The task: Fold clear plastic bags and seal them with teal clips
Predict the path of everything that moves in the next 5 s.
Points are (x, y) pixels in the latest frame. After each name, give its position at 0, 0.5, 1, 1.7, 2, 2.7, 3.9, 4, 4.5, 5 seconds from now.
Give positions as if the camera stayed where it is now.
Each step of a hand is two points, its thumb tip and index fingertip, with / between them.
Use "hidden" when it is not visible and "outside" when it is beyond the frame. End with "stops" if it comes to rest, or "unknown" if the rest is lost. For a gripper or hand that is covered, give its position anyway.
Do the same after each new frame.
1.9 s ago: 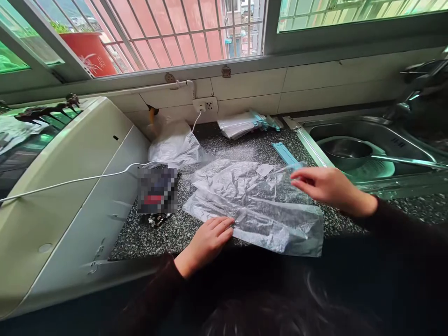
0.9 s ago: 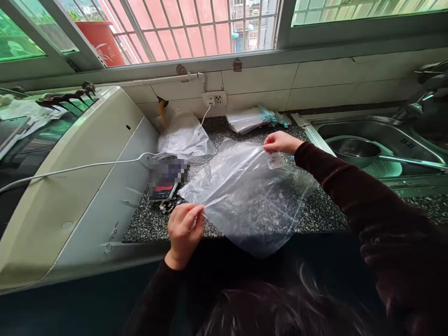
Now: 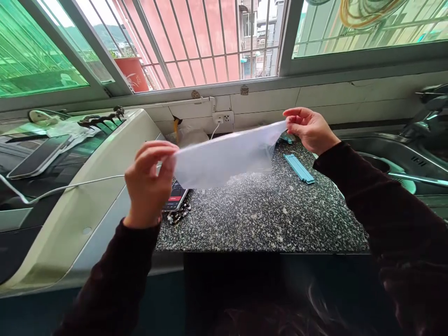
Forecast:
clear plastic bag: (227, 159) (241, 204) (242, 207) (240, 215) (241, 216) (241, 221) (256, 232) (255, 233) (255, 225) (249, 198)
left hand: (178, 159)/(181, 157) (253, 255)/(257, 253) (270, 257)/(272, 255) (279, 274)/(275, 251) (242, 263)/(242, 241) (209, 253)/(220, 248) (225, 246)/(238, 228) (226, 246)/(238, 229) (230, 231)/(236, 227) (228, 207)/(221, 218)
right hand: (283, 126)/(280, 119) (281, 174)/(275, 172) (268, 178)/(267, 179) (234, 176)/(230, 174) (243, 176)/(239, 174) (275, 203)/(273, 201) (281, 218)/(277, 218) (283, 219)/(278, 220) (285, 214)/(284, 221) (275, 202)/(285, 216)

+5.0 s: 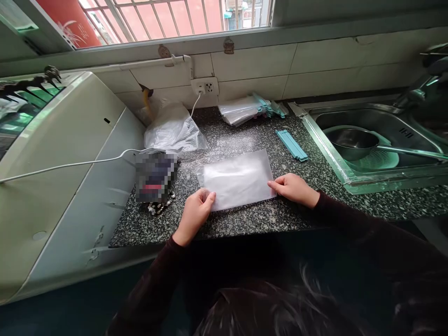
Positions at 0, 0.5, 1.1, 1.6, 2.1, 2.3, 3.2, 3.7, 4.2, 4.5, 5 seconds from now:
clear plastic bag: (238, 181) (238, 182) (238, 182) (236, 182) (233, 182) (235, 183) (238, 193) (236, 186) (234, 179) stops
left hand: (216, 193)/(209, 204) (219, 194)/(215, 182) (251, 218)/(253, 199) (233, 206)/(235, 202) (239, 206)/(240, 197) (234, 203)/(238, 198) (241, 208)/(234, 188) (215, 202)/(218, 196) (212, 187)/(208, 195) (211, 186)/(208, 186) (214, 189)/(224, 179)
right hand: (267, 183)/(276, 196) (267, 178)/(278, 183) (256, 170)/(261, 170) (267, 176)/(269, 176) (259, 195)/(260, 197) (262, 198)/(263, 199) (266, 187)/(258, 187) (269, 181)/(262, 180) (263, 174)/(266, 181) (265, 177)/(268, 182) (262, 178)/(258, 176)

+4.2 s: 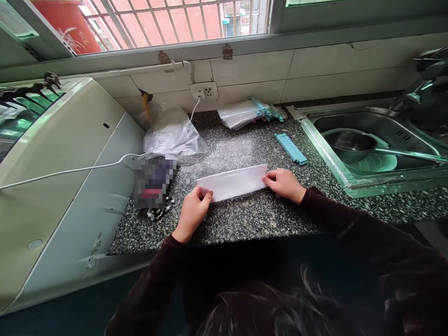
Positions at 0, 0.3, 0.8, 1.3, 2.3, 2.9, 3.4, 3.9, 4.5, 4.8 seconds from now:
clear plastic bag: (234, 183) (234, 183) (236, 184) (235, 184) (228, 204) (231, 207) (236, 190) (240, 186) (228, 187) (223, 181)
left hand: (212, 191)/(208, 199) (212, 190)/(209, 191) (214, 194)/(224, 183) (212, 196)/(227, 186) (231, 203)/(233, 201) (239, 171)/(236, 177) (241, 188)/(242, 191) (243, 198)/(244, 197) (224, 163)/(226, 165) (213, 159)/(214, 163)
right hand: (264, 178)/(266, 184) (265, 181)/(269, 186) (262, 182)/(258, 180) (263, 187)/(263, 185) (250, 174)/(251, 173) (245, 174)/(249, 175) (253, 160)/(259, 165) (257, 157)/(262, 161) (238, 177)/(242, 182) (232, 200)/(239, 204)

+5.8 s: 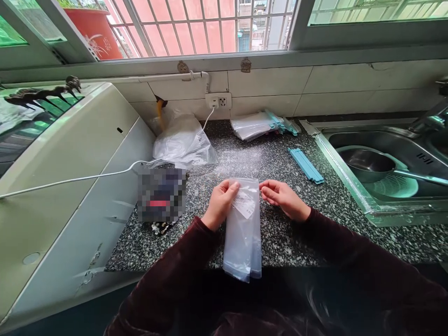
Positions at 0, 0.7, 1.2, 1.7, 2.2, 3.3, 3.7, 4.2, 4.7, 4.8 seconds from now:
clear plastic bag: (242, 227) (243, 237) (246, 232) (245, 227) (246, 225) (241, 224) (240, 227) (240, 230) (244, 233) (244, 231)
teal sealing clip: (304, 165) (304, 165) (304, 165) (304, 165) (304, 165) (262, 174) (250, 188) (250, 190) stops
left hand: (241, 183)/(241, 188) (246, 187)/(245, 196) (256, 198)/(253, 201) (252, 194)/(248, 198) (251, 192)/(247, 196) (249, 192)/(245, 193) (248, 195)/(246, 195) (246, 187)/(249, 193) (251, 192)/(252, 196) (251, 194)/(253, 195)
right hand: (257, 191)/(256, 193) (258, 193)/(262, 197) (262, 187)/(264, 190) (312, 165)/(314, 168) (313, 170)/(317, 170) (271, 181)/(274, 183) (262, 193)/(264, 192) (261, 194)/(263, 193) (259, 197)/(258, 194) (260, 196)/(259, 194)

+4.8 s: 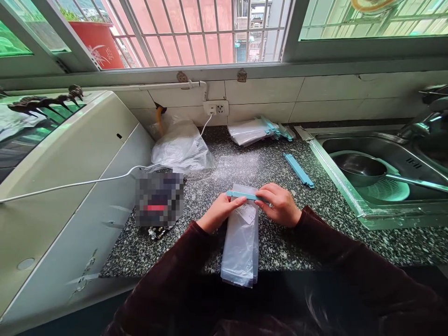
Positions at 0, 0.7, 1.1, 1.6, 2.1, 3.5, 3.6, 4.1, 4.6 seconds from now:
clear plastic bag: (240, 235) (240, 235) (241, 235) (242, 237) (241, 235) (236, 227) (235, 226) (231, 223) (229, 224)
teal sealing clip: (248, 197) (248, 195) (248, 195) (248, 195) (248, 194) (276, 186) (275, 185) (273, 179) (270, 179)
left hand: (247, 198)/(249, 199) (235, 186)/(241, 195) (237, 186)/(236, 199) (234, 186)/(238, 197) (233, 186)/(238, 196) (227, 181)/(231, 187) (226, 180)/(230, 187) (217, 179)/(221, 183) (218, 178)/(221, 183)
right hand: (256, 200)/(255, 198) (258, 198)/(255, 197) (259, 197)/(256, 196) (259, 198)/(256, 196) (259, 197)/(256, 195) (292, 180)/(287, 176) (293, 178)/(288, 176) (294, 173)/(293, 170) (292, 172)/(289, 171)

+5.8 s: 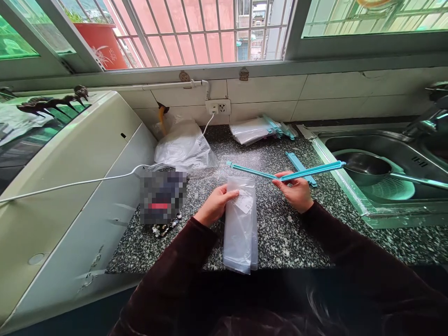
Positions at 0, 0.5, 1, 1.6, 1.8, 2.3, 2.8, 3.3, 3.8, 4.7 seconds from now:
clear plastic bag: (241, 224) (239, 226) (236, 226) (235, 227) (237, 227) (238, 233) (240, 235) (240, 234) (241, 239) (246, 237)
teal sealing clip: (281, 178) (271, 187) (266, 192) (263, 190) (260, 191) (244, 190) (244, 191) (243, 193) (247, 197) (250, 195)
left hand: (242, 192)/(242, 190) (244, 188)/(245, 194) (242, 187)/(243, 190) (240, 188)/(239, 190) (242, 190)/(242, 193) (247, 194)/(244, 199) (251, 197)/(250, 199) (246, 191)/(243, 199) (250, 195)/(246, 201) (243, 189)/(235, 201)
right hand: (272, 179)/(273, 178) (263, 190)/(264, 188) (261, 194)/(261, 192) (268, 191)/(267, 188) (267, 192)/(267, 190) (261, 198)/(259, 194) (257, 198)/(255, 196) (256, 199)/(253, 197) (256, 199)/(255, 191) (256, 199)/(259, 201)

